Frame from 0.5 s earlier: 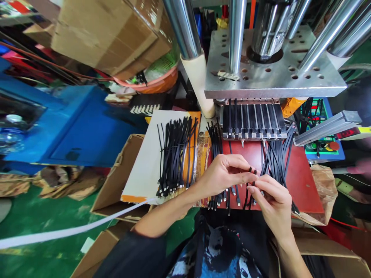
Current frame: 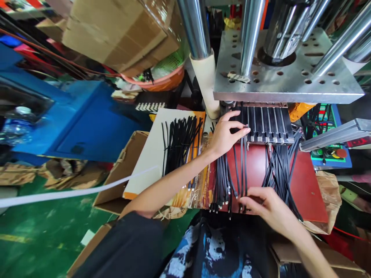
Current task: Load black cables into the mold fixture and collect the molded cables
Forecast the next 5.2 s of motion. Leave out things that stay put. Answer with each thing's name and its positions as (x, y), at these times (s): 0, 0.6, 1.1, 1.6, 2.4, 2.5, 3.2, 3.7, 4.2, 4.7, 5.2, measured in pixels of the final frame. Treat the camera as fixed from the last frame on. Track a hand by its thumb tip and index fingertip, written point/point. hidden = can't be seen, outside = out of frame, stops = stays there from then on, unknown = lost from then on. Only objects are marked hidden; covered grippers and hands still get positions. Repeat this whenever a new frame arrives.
pair of black flat cables: (243, 164) (252, 119) (254, 119) (254, 119) (251, 129) (251, 127) (248, 120) stops
pair of black flat cables: hidden hidden hidden hidden hidden hidden (236, 200) (258, 204) (264, 202) (271, 200) (264, 192)
left hand: (247, 127)/(246, 128) (241, 148)/(249, 138) (244, 142)/(252, 137) (250, 149)/(255, 136) (254, 110)/(251, 107) (253, 108)/(251, 107) (234, 199)/(240, 190) (251, 200)/(252, 207) (263, 220)/(263, 230) (262, 217)/(266, 209) (271, 180)/(274, 181)
right hand: (240, 198)/(246, 210) (245, 113)/(253, 123) (248, 111)/(253, 117) (248, 111)/(249, 112) (259, 103)/(253, 101) unknown

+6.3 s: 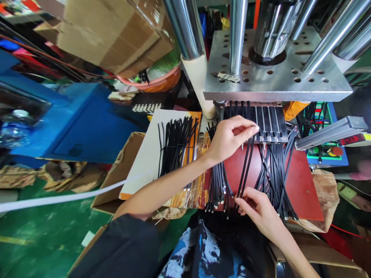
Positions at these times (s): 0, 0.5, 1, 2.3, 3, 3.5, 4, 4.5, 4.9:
pair of black flat cables: (246, 166) (263, 123) (264, 122) (261, 125) (254, 121) stops
pair of black flat cables: hidden hidden hidden hidden (235, 206) (248, 208) (272, 197) (266, 193) (258, 188)
left hand: (259, 129)/(260, 132) (253, 119)/(258, 112) (258, 147)/(263, 134) unknown
right hand: (241, 193)/(247, 205) (258, 117)/(264, 124) (258, 112)/(259, 112) (271, 101)/(264, 99) (243, 224)/(248, 230) (250, 229)/(261, 245) (268, 196)/(262, 201) (265, 200)/(262, 192) (254, 186)/(255, 195)

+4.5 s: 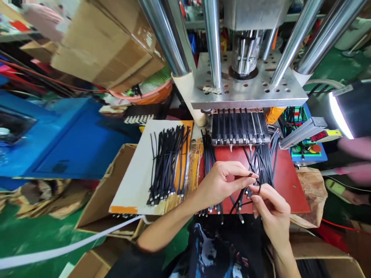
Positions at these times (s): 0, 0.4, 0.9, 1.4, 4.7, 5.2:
pair of black flat cables: (250, 188) (243, 185) (255, 137) (257, 125) hidden hidden
left hand: (259, 182)/(260, 184) (257, 175)/(254, 179) (249, 117)/(248, 122) (251, 146)/(257, 139) unknown
right hand: (252, 196)/(248, 190) (241, 184)/(243, 193) (262, 150)/(273, 161) (252, 119)/(258, 127) (257, 212)/(254, 198) unknown

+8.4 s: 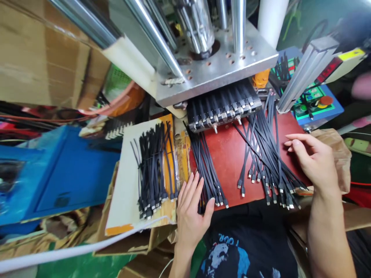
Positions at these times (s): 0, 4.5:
left hand: (209, 197)/(205, 178) (209, 189)/(200, 177)

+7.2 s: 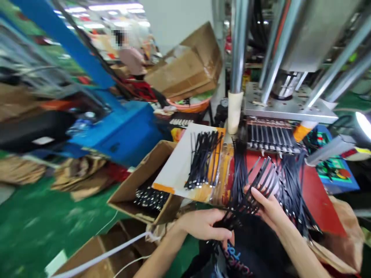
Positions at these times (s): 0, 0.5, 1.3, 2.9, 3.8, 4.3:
pair of black flat cables: hidden hidden (248, 184) (269, 183) (255, 135) (256, 135)
left hand: (234, 238)/(237, 244) (194, 197)/(184, 174) (249, 195)/(253, 201) (278, 169)/(275, 176) (245, 127)/(247, 122) (248, 146)/(254, 143)
right hand: (251, 189)/(243, 190) (225, 167)/(231, 164) (260, 210)/(266, 221) (268, 185)/(264, 188) (254, 128)/(257, 138) (252, 125)/(253, 127)

